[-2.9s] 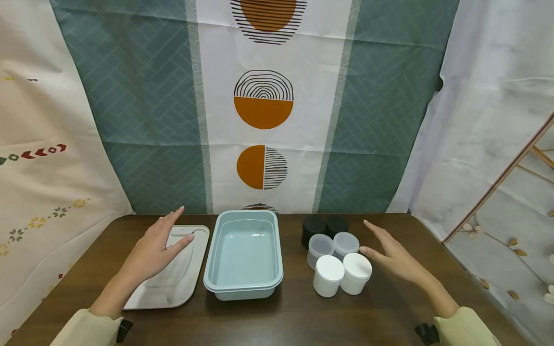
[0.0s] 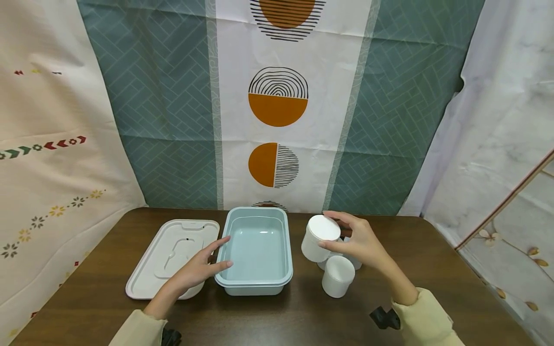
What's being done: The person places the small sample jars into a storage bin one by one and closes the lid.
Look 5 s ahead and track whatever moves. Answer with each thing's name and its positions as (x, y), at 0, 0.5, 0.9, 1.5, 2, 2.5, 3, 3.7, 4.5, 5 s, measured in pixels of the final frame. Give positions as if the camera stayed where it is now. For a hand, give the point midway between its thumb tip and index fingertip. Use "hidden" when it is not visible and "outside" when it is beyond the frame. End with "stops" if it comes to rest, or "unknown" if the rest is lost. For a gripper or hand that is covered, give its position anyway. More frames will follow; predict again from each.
white plastic jar: (320, 238) (288, 238) (277, 244) (271, 260) stops
white plastic jar: (338, 276) (338, 276) (338, 276) (338, 276) (338, 276) (338, 276) (338, 276) (338, 276) (337, 273) (318, 257)
left hand: (228, 250) (228, 250) (228, 250) (227, 250) (228, 250) (228, 250) (228, 250) (226, 245) (227, 237) (227, 238)
right hand: (321, 229) (286, 231) (273, 238) (266, 256) (265, 261) (274, 259) (319, 254) (337, 269) (336, 268) (318, 250)

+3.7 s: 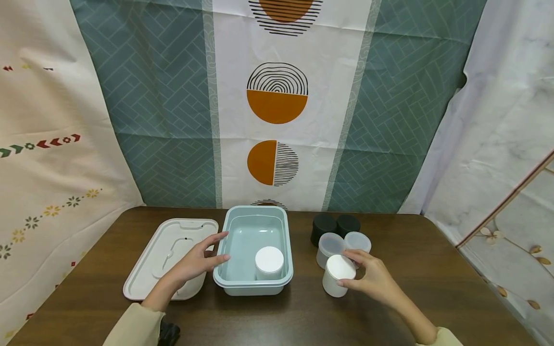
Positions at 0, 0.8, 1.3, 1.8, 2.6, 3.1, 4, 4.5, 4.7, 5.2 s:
white plastic jar: (338, 276) (338, 274) (319, 258) (278, 243) (244, 253) (240, 262) stops
right hand: (338, 269) (336, 268) (318, 250) (277, 236) (239, 250) (233, 261) (249, 259) (306, 241) (331, 236) (355, 240)

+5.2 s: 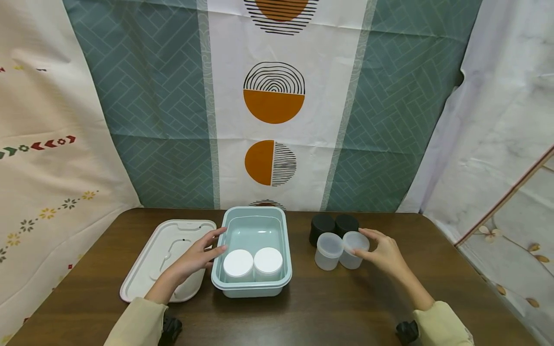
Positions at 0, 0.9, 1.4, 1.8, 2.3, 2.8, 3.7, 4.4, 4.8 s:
translucent plastic jar: (354, 250) (363, 242) (347, 228) (314, 220) (278, 219) (271, 232) (267, 239) stops
right hand: (354, 240) (364, 232) (347, 219) (315, 210) (276, 213) (266, 227) (269, 233) (320, 235) (328, 242)

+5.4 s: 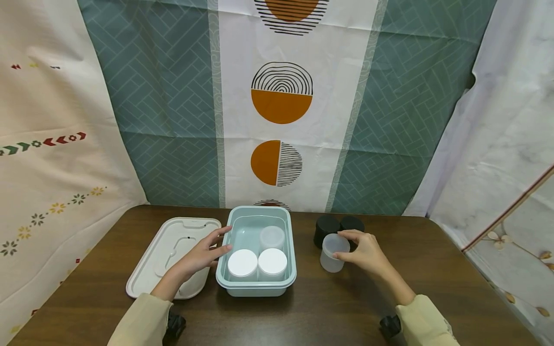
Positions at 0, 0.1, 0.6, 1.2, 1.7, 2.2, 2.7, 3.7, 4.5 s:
translucent plastic jar: (334, 253) (335, 251) (322, 237) (280, 219) (254, 220) (248, 229) (245, 237) stops
right hand: (333, 245) (334, 243) (321, 228) (278, 211) (252, 214) (241, 222) (241, 233) (292, 217) (348, 219)

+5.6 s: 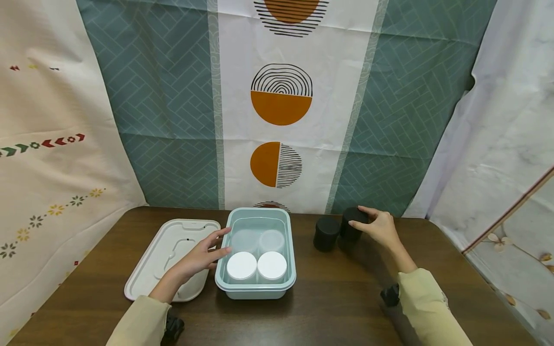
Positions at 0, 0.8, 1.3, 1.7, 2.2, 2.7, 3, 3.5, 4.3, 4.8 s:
black plastic jar: (353, 225) (313, 204) (281, 205) (273, 214) (272, 219) stops
black plastic jar: (326, 235) (326, 235) (326, 235) (326, 235) (326, 235) (326, 235) (326, 235) (326, 235) (327, 236) (315, 219)
right hand: (353, 214) (312, 194) (278, 196) (269, 207) (266, 216) (265, 220) (279, 216) (315, 216) (323, 224) (312, 207)

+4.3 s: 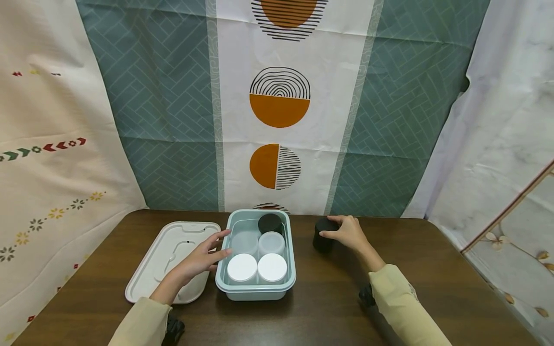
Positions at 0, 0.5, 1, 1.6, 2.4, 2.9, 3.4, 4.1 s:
black plastic jar: (325, 235) (314, 218) (279, 205) (252, 210) (244, 224) stops
left hand: (228, 240) (228, 240) (228, 240) (228, 240) (228, 240) (227, 239) (202, 240) (157, 247)
right hand: (322, 224) (311, 208) (276, 195) (249, 203) (242, 222) (247, 222) (233, 239) (176, 289)

